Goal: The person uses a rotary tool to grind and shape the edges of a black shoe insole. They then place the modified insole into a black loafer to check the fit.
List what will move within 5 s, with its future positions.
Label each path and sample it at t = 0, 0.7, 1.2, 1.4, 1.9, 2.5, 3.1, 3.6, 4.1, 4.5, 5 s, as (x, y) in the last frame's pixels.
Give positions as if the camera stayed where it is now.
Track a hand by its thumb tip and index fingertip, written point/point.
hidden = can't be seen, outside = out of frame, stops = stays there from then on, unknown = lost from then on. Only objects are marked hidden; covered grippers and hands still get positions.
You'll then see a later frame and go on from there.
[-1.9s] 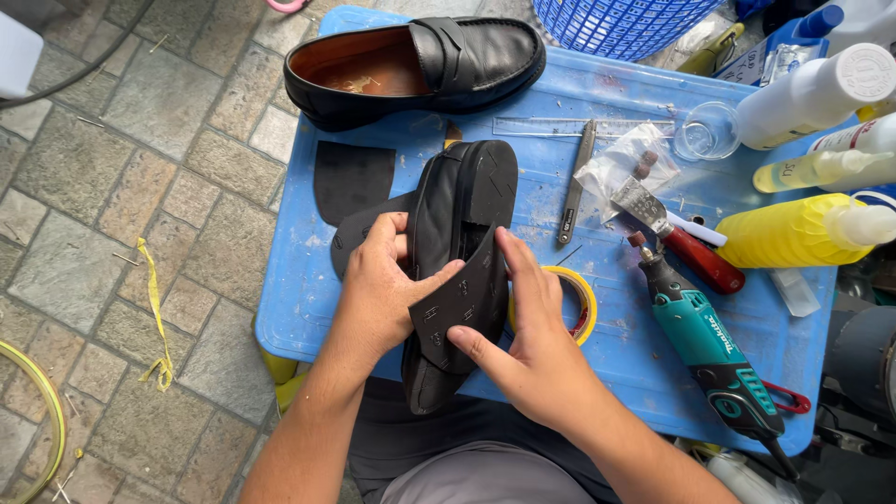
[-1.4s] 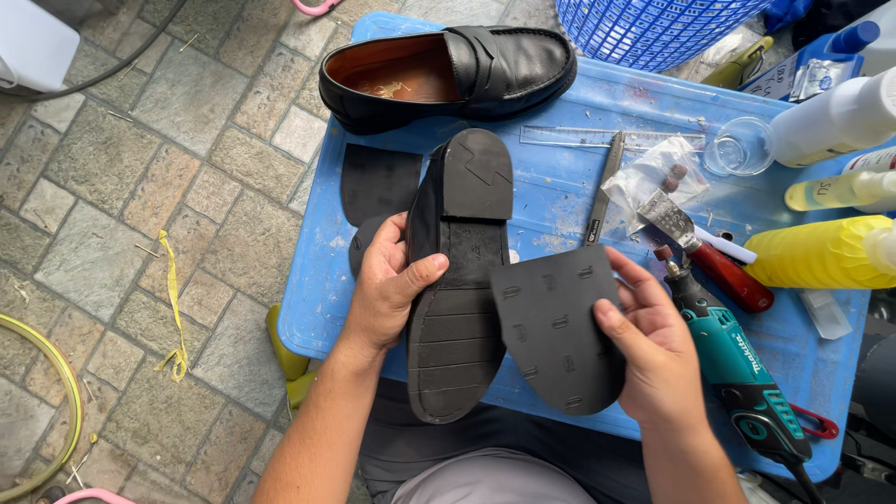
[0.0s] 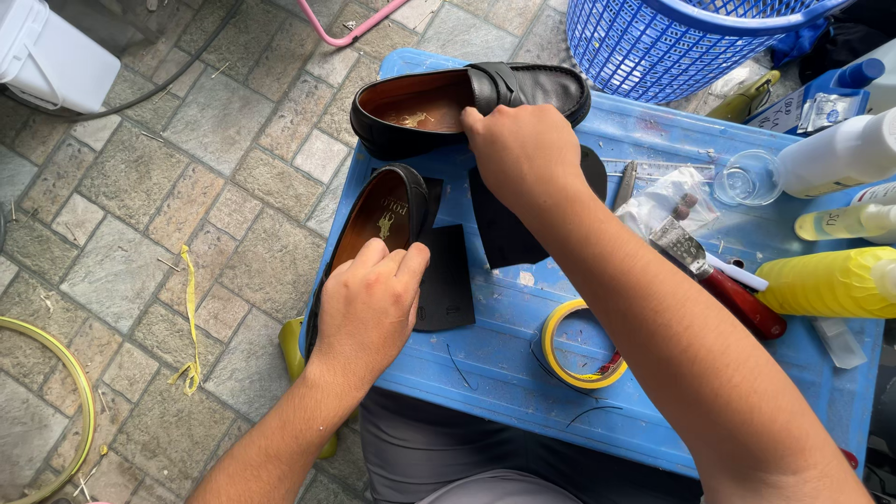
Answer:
black leather loafer: (367, 259) (367, 287) stops
black leather loafer: (462, 108) (499, 171) (506, 278) (505, 275) (507, 279) (499, 298) (503, 297) (499, 294) (498, 299) (501, 295) (503, 294)
black rubber half-sole piece: (521, 224) (675, 302) (625, 382) (564, 352) (527, 366) (513, 386) (518, 377) stops
left hand: (411, 279)/(418, 257) (505, 303)/(481, 210) (511, 333)/(453, 263) (517, 347)/(447, 269) (474, 333)/(462, 330) (467, 343)/(456, 338) (468, 349)/(455, 345) (474, 346)/(457, 337) (487, 343)/(458, 346) (487, 338)/(459, 344) (489, 334)/(462, 341)
right hand: (469, 120)/(467, 111) (579, 190)/(568, 216) (658, 284)/(626, 276) (662, 288)/(636, 276) (564, 350)/(577, 304) (555, 342)/(567, 330) (559, 325)/(566, 310) (534, 333)/(555, 306) (532, 345)/(554, 319) (535, 342)/(555, 336) (543, 335)/(560, 325)

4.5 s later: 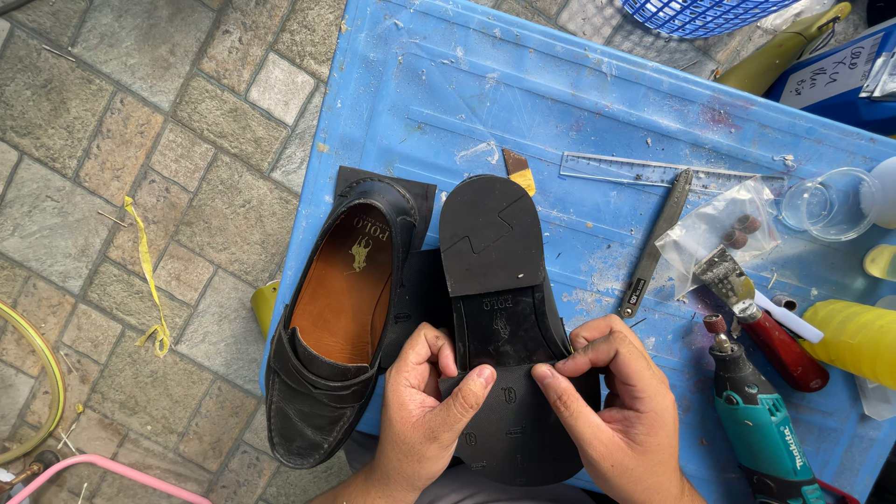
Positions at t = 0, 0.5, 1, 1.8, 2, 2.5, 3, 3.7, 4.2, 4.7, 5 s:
black leather loafer: (504, 319) (507, 318) (501, 318) (508, 318) (530, 332) (549, 348) (551, 351) (539, 343) (547, 351) (571, 353) (581, 355)
black rubber half-sole piece: (515, 420) (519, 421) (515, 418) (539, 455) (545, 470) (551, 486) (547, 480) (543, 481) (543, 483) (538, 489) (546, 495)
left hand: (486, 371)/(452, 376) (488, 369)/(456, 377) (489, 368)/(452, 370) (497, 438)/(467, 365) (512, 471)/(475, 389) (527, 486)/(494, 403) (535, 476)/(494, 410) (506, 471)/(489, 404) (499, 465)/(496, 388) (515, 473)/(498, 391) (535, 482)/(507, 392)
right hand: (542, 378)/(567, 375) (552, 369)/(573, 360) (537, 369)/(565, 351) (575, 437)/(593, 394) (571, 456)/(609, 418) (580, 470)/(629, 436) (564, 461)/(619, 435) (585, 452)/(601, 411) (588, 448)/(618, 426) (551, 460)/(613, 435) (554, 460)/(618, 440)

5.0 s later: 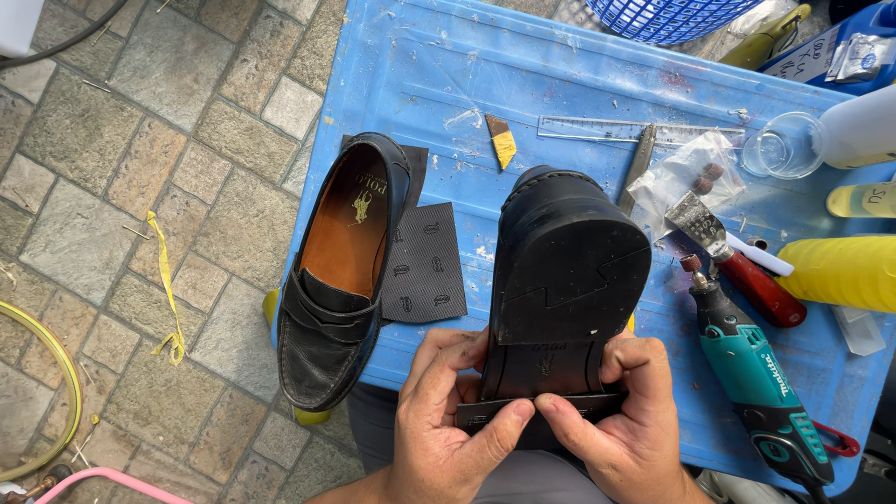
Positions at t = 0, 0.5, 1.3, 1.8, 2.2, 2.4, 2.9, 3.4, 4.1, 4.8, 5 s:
black leather loafer: (563, 294) (531, 311) (530, 324) (526, 327) (524, 325) (530, 323) (538, 322) (530, 323) (544, 322) (558, 318) (559, 322)
black rubber half-sole piece: (536, 424) (534, 430) (537, 443) (534, 448) (531, 445) (530, 440) (531, 445) stops
left hand: (523, 404)/(496, 330) (506, 399)/(492, 354) (502, 406)/(485, 361) (498, 407)/(479, 359) (497, 403)/(477, 354) (496, 404)/(478, 350) (495, 421)/(475, 365) (496, 423)/(474, 365) (496, 434)/(482, 357) (526, 426)/(489, 365) (531, 430)/(487, 382)
right hand: (545, 401)/(603, 374) (571, 395)/(599, 379) (587, 405)/(597, 386) (600, 398)/(591, 385) (587, 410)/(586, 379) (590, 416)/(595, 390) (587, 434)/(610, 418) (590, 426)/(606, 406) (580, 430)/(613, 414) (553, 425)/(610, 408) (554, 431)/(613, 417)

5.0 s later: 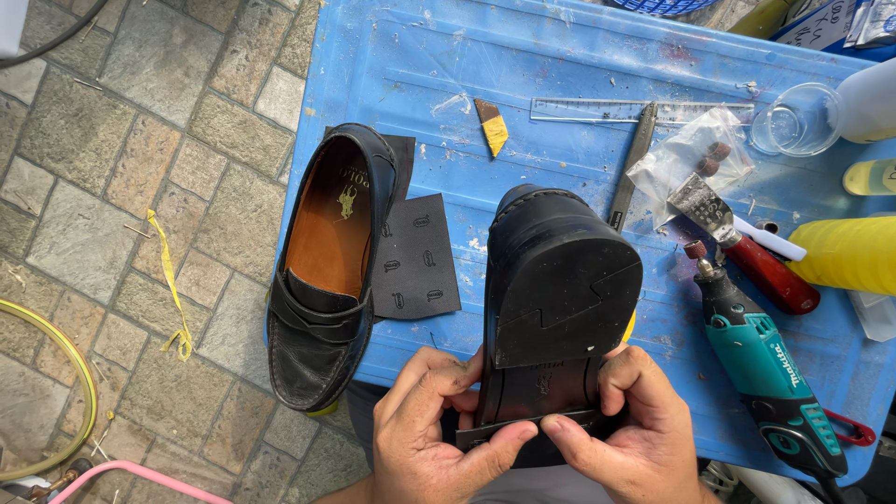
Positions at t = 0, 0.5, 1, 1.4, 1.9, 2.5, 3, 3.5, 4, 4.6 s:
black leather loafer: (557, 314) (549, 319) (532, 297) (529, 300) (526, 300) (538, 301) (553, 303) (558, 287) (542, 274) (550, 272)
black rubber half-sole piece: (536, 440) (532, 447) (529, 414) (528, 422) (528, 422) (530, 424) (532, 428) (538, 413) (531, 391) (526, 391)
left hand: (528, 426)/(482, 378) (514, 428)/(485, 375) (518, 382)/(478, 338) (502, 379)/(475, 338) (501, 374)/(475, 333) (511, 405)/(474, 372) (504, 404)/(489, 352) (466, 359)/(486, 345) (493, 348)/(471, 327) (493, 375)/(472, 343)
right hand: (554, 425)/(614, 410) (554, 426)/(619, 414) (562, 385)/(602, 379) (582, 383)/(603, 373) (569, 381)/(600, 364) (547, 411)/(600, 392) (558, 398)/(614, 382) (570, 352)/(620, 339) (555, 321)/(601, 311) (554, 343)/(608, 335)

